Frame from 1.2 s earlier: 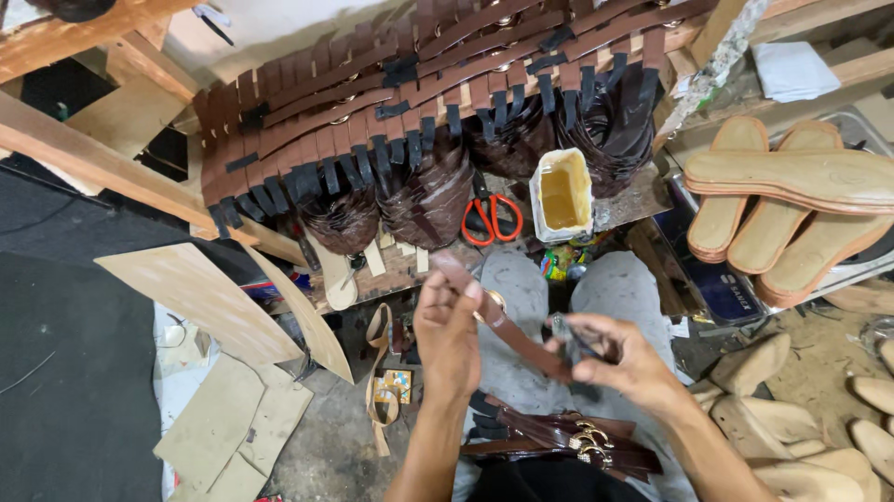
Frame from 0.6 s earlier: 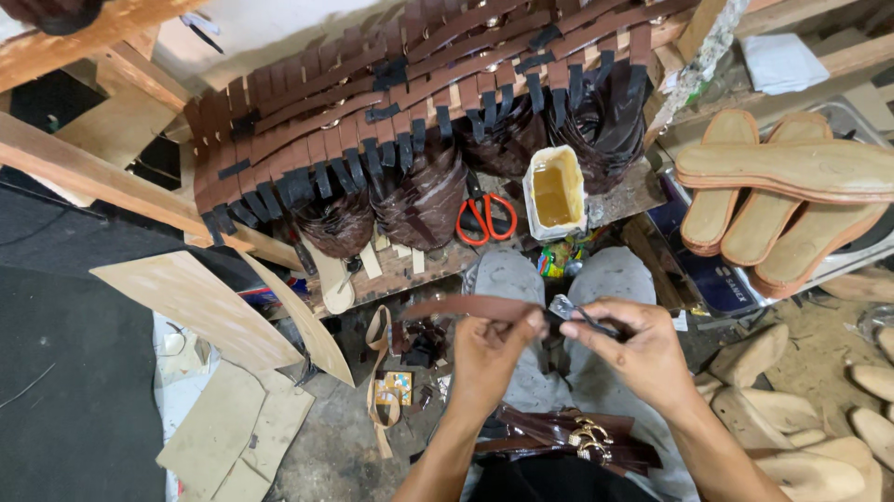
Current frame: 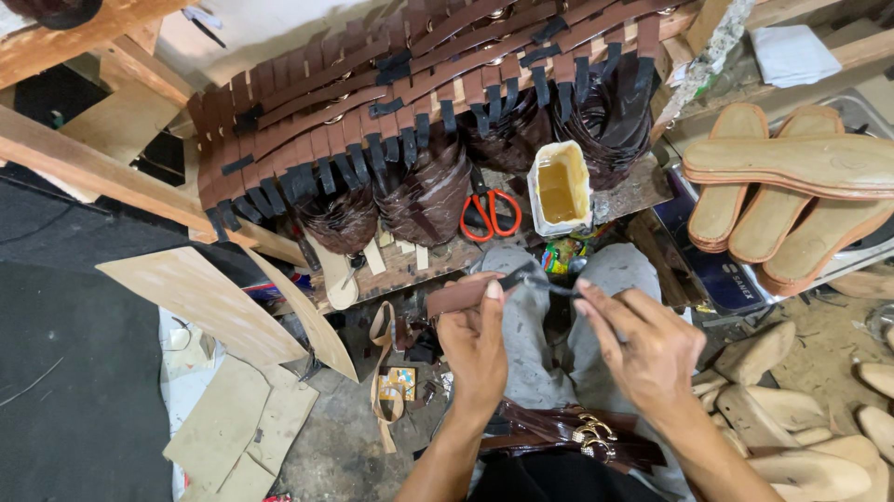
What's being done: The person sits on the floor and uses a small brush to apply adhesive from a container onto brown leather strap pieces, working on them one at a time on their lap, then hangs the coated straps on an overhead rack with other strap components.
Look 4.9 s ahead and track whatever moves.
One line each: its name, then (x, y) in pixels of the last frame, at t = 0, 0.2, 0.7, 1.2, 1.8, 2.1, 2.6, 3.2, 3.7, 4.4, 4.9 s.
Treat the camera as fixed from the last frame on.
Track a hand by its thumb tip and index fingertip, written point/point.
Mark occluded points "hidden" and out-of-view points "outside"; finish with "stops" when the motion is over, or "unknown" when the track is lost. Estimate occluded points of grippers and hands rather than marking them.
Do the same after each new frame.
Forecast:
brown leather strap with black tip: (455, 296) (439, 299) (449, 299) (446, 303) (449, 307) (452, 302) (419, 267) (508, 75) outside outside outside
small dark glue brush: (562, 290) (569, 291) (569, 288) (555, 307) (544, 300) (557, 284) (607, 270) (574, 273) (564, 280) (560, 284) (563, 271)
left hand: (495, 287)/(505, 281) (492, 288)/(503, 282) (481, 294)/(490, 288) (489, 294)/(494, 293) (489, 298)/(488, 290) (490, 296)/(488, 288) (485, 311)/(453, 264) (493, 140)/(522, 94) outside outside (504, 29)/outside
right hand: (585, 304)/(591, 280) (588, 302)/(592, 278) (590, 309)/(592, 283) (579, 314)/(583, 287) (571, 310)/(575, 284) (579, 301)/(581, 280) (603, 270)/(609, 257) (572, 280)/(580, 264) (564, 286)/(573, 272) (558, 288)/(566, 275) (563, 281)/(570, 269)

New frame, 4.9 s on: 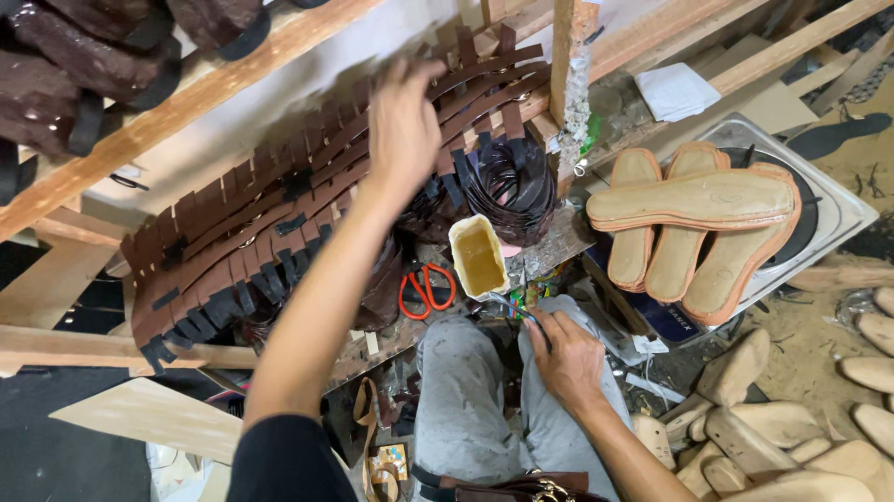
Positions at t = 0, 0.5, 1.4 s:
small dark glue brush: (525, 314) (548, 309) (565, 307)
left hand: (416, 109)/(437, 77) (546, 455)/(548, 422) (563, 458)/(560, 447)
right hand: (527, 323)/(532, 310) (546, 316)/(547, 299) (560, 310)/(561, 295)

